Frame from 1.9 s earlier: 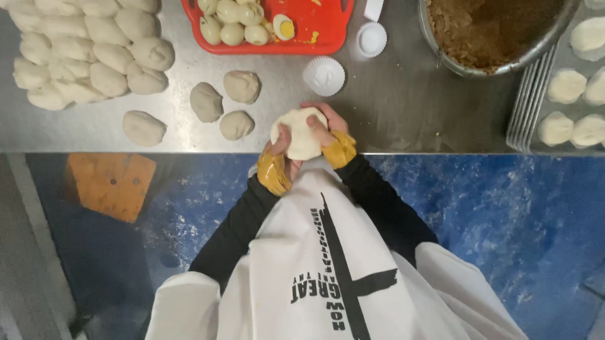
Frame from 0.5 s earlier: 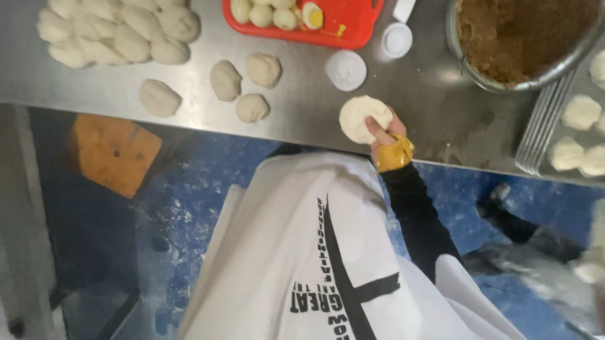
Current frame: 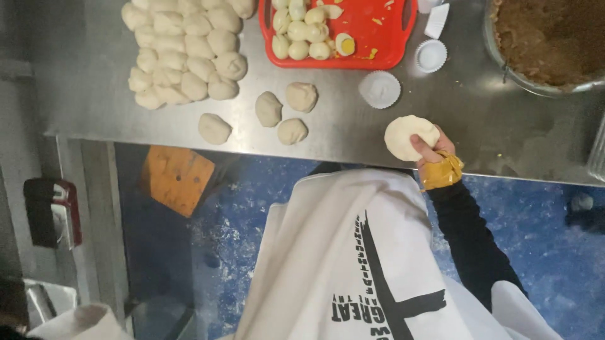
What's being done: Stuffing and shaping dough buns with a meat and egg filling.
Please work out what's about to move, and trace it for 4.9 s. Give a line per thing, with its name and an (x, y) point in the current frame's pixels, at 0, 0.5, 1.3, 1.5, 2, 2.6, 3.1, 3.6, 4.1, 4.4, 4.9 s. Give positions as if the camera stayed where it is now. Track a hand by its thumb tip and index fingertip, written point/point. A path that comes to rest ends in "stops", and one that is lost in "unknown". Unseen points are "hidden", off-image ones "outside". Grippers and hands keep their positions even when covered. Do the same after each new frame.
white dough wrapper / bun: (410, 138) (412, 132) (370, 158) (364, 156) (384, 147) (427, 154) (422, 127) (408, 121) (414, 111) (440, 95) (466, 53)
metal spoon: (506, 69) (506, 69) (506, 69) (506, 69) (506, 69) (506, 69) (506, 46) (530, 41) (554, 37) (538, 32) (534, 28)
right hand: (412, 136)/(413, 121) (427, 127)/(421, 116) (381, 139)/(386, 126) (379, 129)/(379, 125) (388, 169)/(399, 111) (442, 148)/(449, 140) (488, 71)/(501, 62) (596, 24)/(596, 9) (572, 46)/(563, 36) (557, 40)/(547, 32) (552, 34)/(543, 25)

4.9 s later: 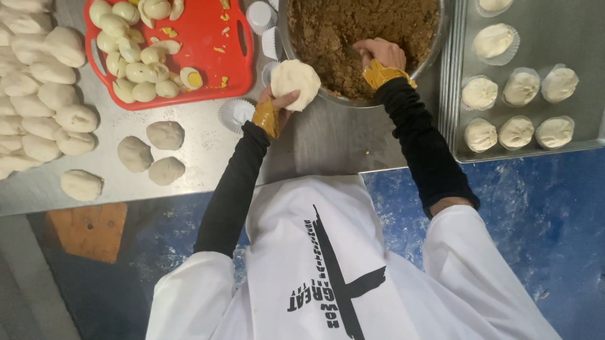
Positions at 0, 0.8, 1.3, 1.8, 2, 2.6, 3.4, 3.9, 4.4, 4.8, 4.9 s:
white dough wrapper / bun: (295, 84) (295, 73) (324, 50) (322, 58) (320, 68) (295, 90) (306, 79) (318, 77) (338, 73) (347, 73) (347, 73)
metal spoon: (352, 48) (349, 46) (360, 39) (359, 61) (352, 82) (366, 46) (361, 58) (350, 82) (375, 87) (409, 65) (396, 75)
left hand: (295, 93)/(295, 76) (292, 76)/(291, 59) (301, 33)/(322, 32) (307, 54)/(320, 45) (304, 61)/(318, 51) (290, 88)/(294, 77) (298, 72)/(306, 60) (311, 71)/(319, 55) (337, 65)/(339, 52) (350, 63)/(356, 55) (347, 63)/(353, 56)
right hand: (366, 51)/(357, 45) (367, 50)/(359, 43) (380, 52)/(375, 45) (382, 85)/(376, 73) (375, 99)/(370, 89) (375, 55)/(371, 45) (381, 71)/(373, 63) (374, 107)/(364, 89) (393, 117)/(388, 97) (421, 96)/(420, 76) (413, 103)/(410, 83)

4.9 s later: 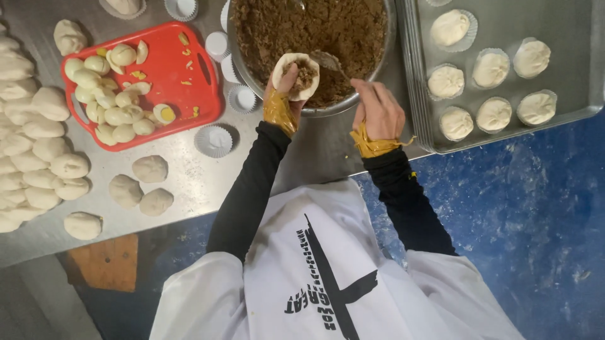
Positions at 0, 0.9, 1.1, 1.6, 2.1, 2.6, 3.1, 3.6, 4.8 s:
white dough wrapper / bun: (296, 76) (222, 180) (191, 197) (156, 211) (135, 211) (127, 207) (129, 201) (135, 187) (129, 189)
metal spoon: (342, 73) (284, 93) stops
cut boiled egg piece with yolk: (164, 113) (164, 113) (164, 113) (164, 113) (154, 85) (155, 77) (155, 83) (119, 149) (130, 182)
left hand: (293, 67)/(300, 60) (223, 185)/(216, 164) (198, 198)/(191, 178) (151, 211)/(157, 195) (125, 214)/(130, 195) (115, 210)/(122, 191) (117, 205)/(124, 186) (106, 190)/(128, 173) (126, 183)/(135, 163)
right hand: (365, 98)/(357, 79) (247, 173)/(244, 164) (205, 191)/(200, 175) (161, 200)/(160, 191) (156, 88)/(144, 75) (154, 80)/(144, 70) (158, 87)/(150, 76) (116, 157)/(103, 141) (124, 183)/(112, 178)

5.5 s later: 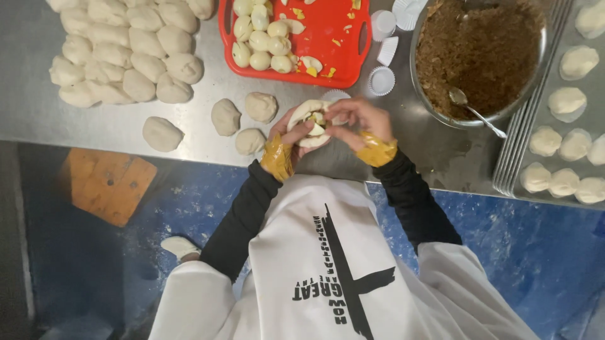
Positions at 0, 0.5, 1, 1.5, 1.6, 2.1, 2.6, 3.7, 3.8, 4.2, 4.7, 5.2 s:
white dough wrapper / bun: (311, 123) (335, 134) (368, 137) (399, 138) (405, 137) (436, 121) (455, 99) (474, 89) (476, 94) (459, 96) (456, 108) (423, 142)
metal spoon: (475, 111) (471, 112) (467, 97) (467, 100) (470, 101) (523, 100) (538, 112) (508, 112) (498, 114) (530, 109) (503, 118) (514, 127)
cut boiled egg piece with yolk: (317, 122) (345, 130) (390, 133) (428, 137) (435, 136) (469, 120) (487, 99) (506, 90) (508, 95) (488, 98) (488, 109) (451, 146)
left hand: (309, 122)/(315, 107) (332, 134)/(340, 117) (365, 140)/(371, 119) (399, 139)/(400, 121) (406, 138)/(406, 121) (438, 119)/(438, 104) (458, 91)/(457, 80) (477, 84)/(477, 71) (477, 89)/(478, 76) (464, 92)/(461, 79) (457, 103)/(457, 90) (420, 138)/(425, 127)
right hand: (332, 129)/(335, 107) (472, 123)/(483, 116) (470, 111)/(473, 106) (454, 110)/(456, 105) (457, 111)/(459, 106) (515, 109)/(514, 106) (512, 137)/(518, 126) (502, 126)/(502, 120) (494, 127)/(493, 123) (526, 129)/(529, 123) (500, 131)/(502, 125) (442, 124)/(443, 114)

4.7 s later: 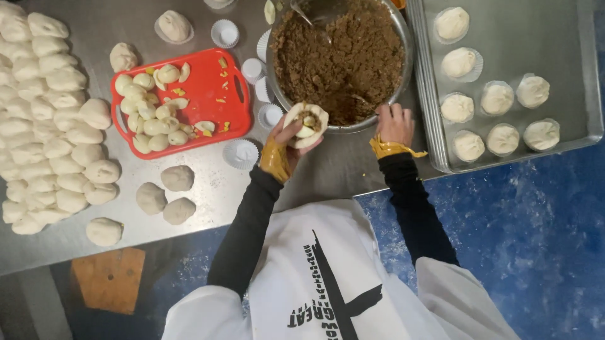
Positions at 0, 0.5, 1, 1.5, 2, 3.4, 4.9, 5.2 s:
white dough wrapper / bun: (305, 125) (280, 173) (248, 183) (243, 187) (243, 190) (232, 188) (232, 196) (232, 198)
cut boiled egg piece with yolk: (306, 127) (283, 176) (243, 188) (232, 194) (240, 193) (234, 189) hidden hidden
left hand: (297, 123)/(303, 106) (273, 172)/(282, 155) (245, 196)/(243, 167) (240, 197)/(239, 173) (237, 198)/(237, 172) (223, 197)/(215, 169) (232, 198)/(226, 178) (230, 202)/(227, 177)
right hand: (380, 116)/(378, 111) (287, 150)/(283, 142) (273, 184)/(263, 158) (265, 187)/(264, 168) (265, 193)/(264, 175) (255, 188)/(253, 174) (251, 198)/(250, 185) (247, 200)/(244, 187)

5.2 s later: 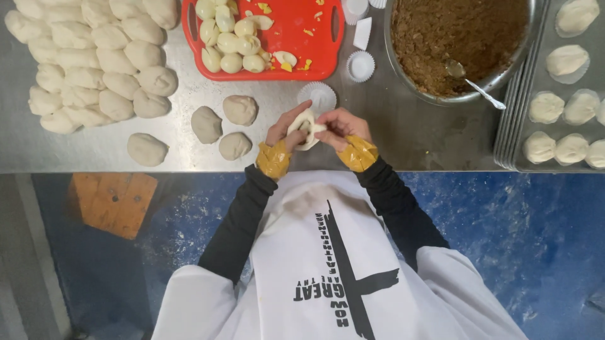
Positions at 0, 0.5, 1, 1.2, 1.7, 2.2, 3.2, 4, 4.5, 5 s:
white dough wrapper / bun: (304, 129) (306, 118) (298, 131) (294, 135) (297, 132) (304, 122) (307, 146) (314, 134) (332, 94) (324, 96)
left hand: (302, 133)/(307, 105) (282, 119)/(291, 99) (269, 116)/(292, 111) (268, 113)/(295, 116) (278, 103)/(303, 117) (275, 112)/(298, 108) (276, 130)/(307, 128) (288, 127)/(306, 122) (274, 115)/(287, 117) (266, 116)/(277, 117)
right hand: (318, 136)/(321, 121) (321, 133)/(325, 119) (310, 139)/(314, 121) (307, 146)/(308, 134) (305, 140)/(305, 124) (317, 128)/(319, 117) (306, 162)/(311, 127) (309, 145)/(318, 115) (325, 106)/(340, 81) (319, 102)/(335, 84)

